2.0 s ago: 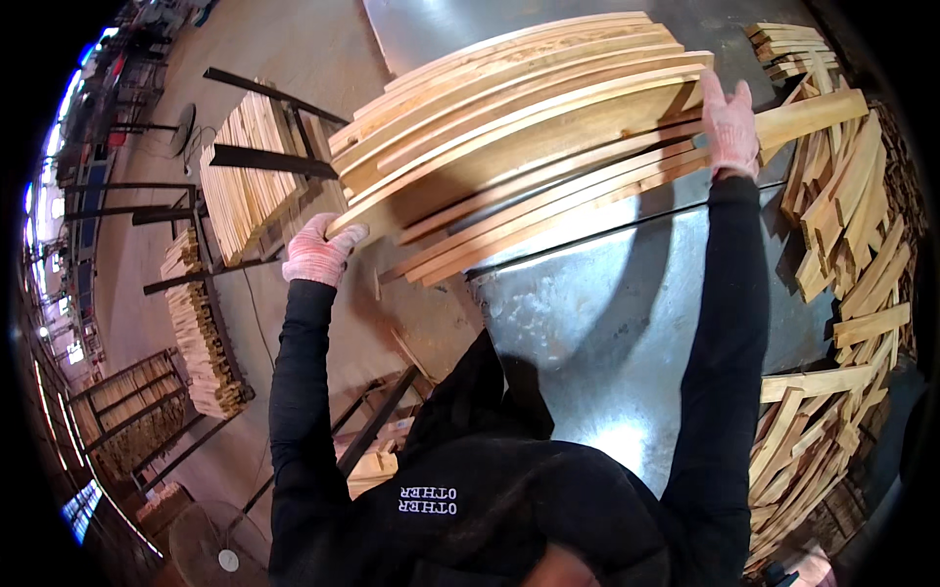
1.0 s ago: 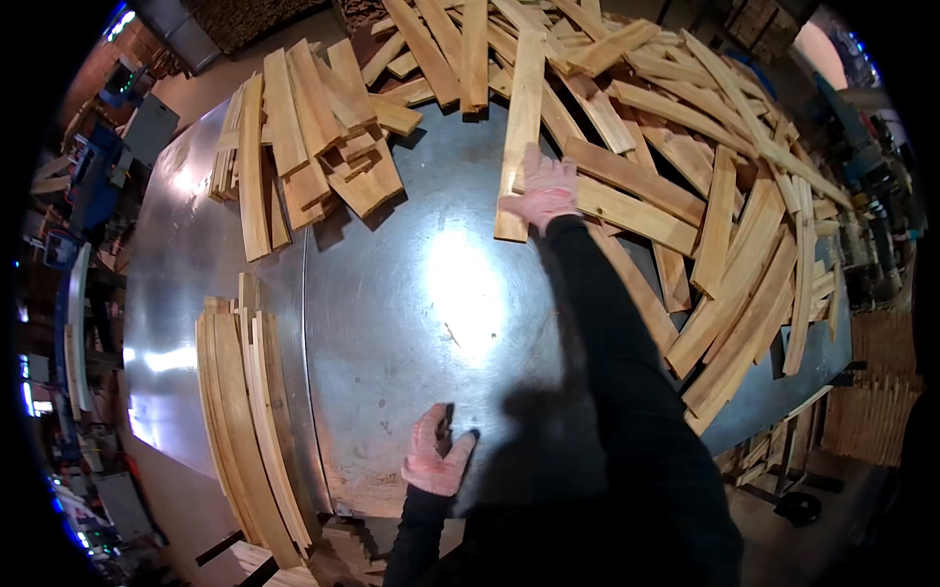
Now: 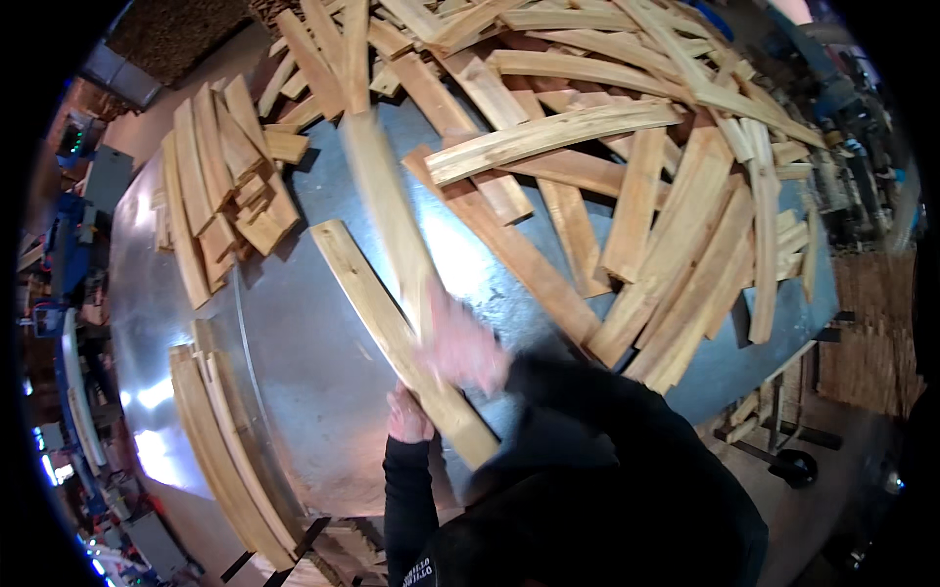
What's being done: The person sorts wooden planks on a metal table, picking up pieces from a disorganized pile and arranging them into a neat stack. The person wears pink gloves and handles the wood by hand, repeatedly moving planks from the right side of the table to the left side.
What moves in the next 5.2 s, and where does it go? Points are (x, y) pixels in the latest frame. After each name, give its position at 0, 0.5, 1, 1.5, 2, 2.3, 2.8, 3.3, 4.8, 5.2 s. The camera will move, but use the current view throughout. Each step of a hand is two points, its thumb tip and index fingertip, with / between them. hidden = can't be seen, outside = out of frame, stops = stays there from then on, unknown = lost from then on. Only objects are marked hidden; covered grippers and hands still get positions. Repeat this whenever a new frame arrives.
yellowish plank with dark knot: (397, 338) (456, 366) (452, 346) (450, 354) (465, 353) (425, 352) (378, 387) (376, 424) hidden hidden
long pale wooden plank: (394, 227) (442, 380) (440, 358) (434, 353) (458, 363) (417, 364) (384, 395) (374, 434) hidden hidden
pale knotty wooden plank: (555, 134) (523, 202) (471, 397) (466, 396) (464, 395) (435, 399) (363, 397) (359, 444) hidden hidden
light tan wooden plank: hidden hidden (565, 144) (593, 75) hidden hidden hidden hidden hidden hidden
pair of pale wooden planks: (764, 227) (764, 227) (764, 227) (757, 222) (698, 187) (505, 316) (411, 377) (390, 420) hidden hidden
pale speckled wooden plank: hidden hidden hidden hidden hidden hidden hidden hidden (517, 334) (524, 287)
orange-brown wooden plank: hidden hidden hidden hidden hidden hidden hidden hidden (609, 172) (491, 347)
left hand: (408, 382)/(422, 364) (458, 401)/(467, 381) (457, 390)/(465, 376) (443, 392)/(455, 376) (453, 387)/(457, 374) (446, 395)/(443, 384) (404, 418)/(351, 410) (382, 482)/(375, 445) (513, 443)/(517, 426) (516, 401)/(522, 392)
right hand: (424, 341)/(434, 277) (478, 243)/(482, 206) (615, 158)/(606, 129) (717, 268)/(755, 230) (734, 285)/(741, 239) (550, 332)/(513, 343) (403, 392)/(429, 368) (407, 413)/(404, 410) (618, 206)/(588, 148) (475, 349)/(491, 327)

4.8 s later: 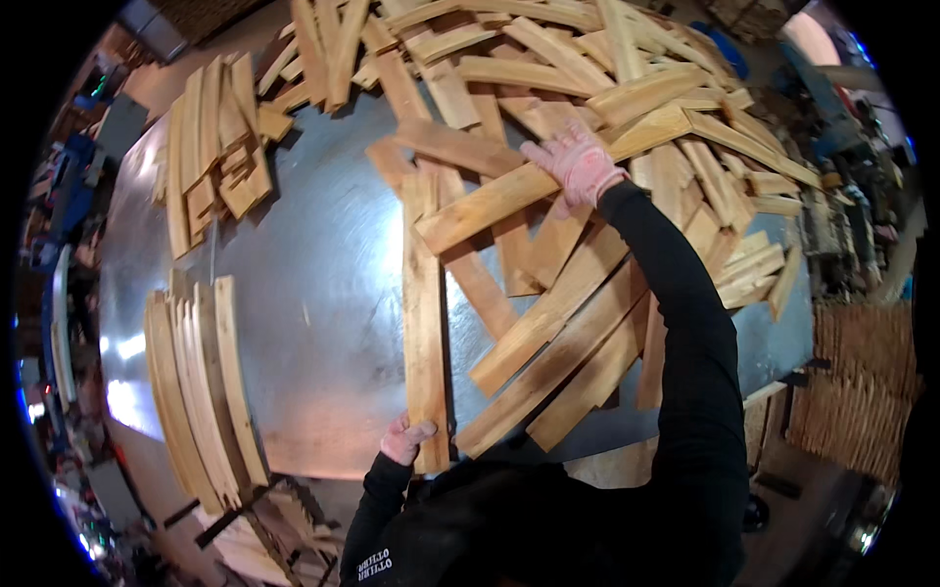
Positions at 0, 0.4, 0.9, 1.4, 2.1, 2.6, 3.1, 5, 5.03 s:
pale speckled wooden plank: (423, 316) (436, 273) (426, 323) (426, 323) (426, 323) (426, 323) (372, 309) (298, 362) (298, 362)
orange-brown wooden plank: (551, 176) (410, 329) (401, 335) (419, 354) (367, 357) (335, 373) (441, 335) hidden hidden
reddish tan wooden plank: (664, 249) (664, 249) (637, 291) (327, 299) (346, 368) (292, 371) (456, 338) hidden hidden
honey-colored wooden plank: hidden (542, 190) (542, 190) (542, 190) (542, 190) (453, 231) (448, 325) hidden hidden
left hand: (429, 427)/(437, 413) (436, 387)/(446, 381) (445, 385)/(450, 375) (448, 382)/(454, 373) (391, 366)/(397, 353) (353, 379)/(352, 373) (428, 364)/(383, 357) (392, 377)/(370, 343) (389, 377)/(370, 344)
right hand: (556, 209)/(532, 152) (392, 328)/(415, 312) (619, 316)/(655, 282) (394, 302)/(363, 239) (451, 351)/(431, 306) (419, 216)/(438, 216) (443, 300)/(438, 299) (339, 209)/(361, 192) (345, 211)/(364, 191)

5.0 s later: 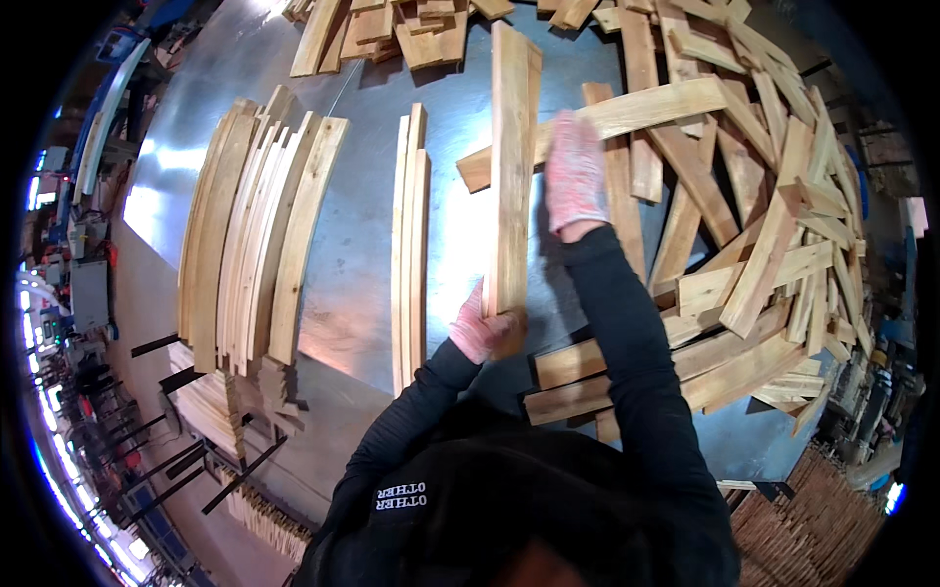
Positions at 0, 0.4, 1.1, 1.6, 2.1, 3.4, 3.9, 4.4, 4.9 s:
tan straight-grained wooden plank: (510, 173) (429, 116) (475, 96) hidden hidden hidden hidden hidden hidden
cream and reddish wooden plank: (599, 120) (589, 125) (525, 168) (554, 192) (548, 232) (715, 225) (696, 194) (612, 180) (612, 180)
golden wooden plank: hidden hidden hidden (565, 195) (467, 250) (521, 207) (504, 193) (532, 236) (274, 197)
left hand: (510, 316)/(501, 272) (436, 247)/(456, 201) (488, 252)/(474, 217) (497, 211)/(505, 197) (480, 316)/(492, 306) (506, 309)/(510, 285) (500, 327)/(499, 321) (474, 329)/(465, 319) (290, 265)/(276, 245)
right hand: (554, 134)/(573, 125) (541, 136)/(546, 133) (518, 220)/(525, 180) (552, 214)/(544, 198) (569, 254)/(531, 248) (522, 266)/(538, 244) (616, 271)/(637, 264) (536, 275)/(539, 263) (429, 271)/(451, 228)

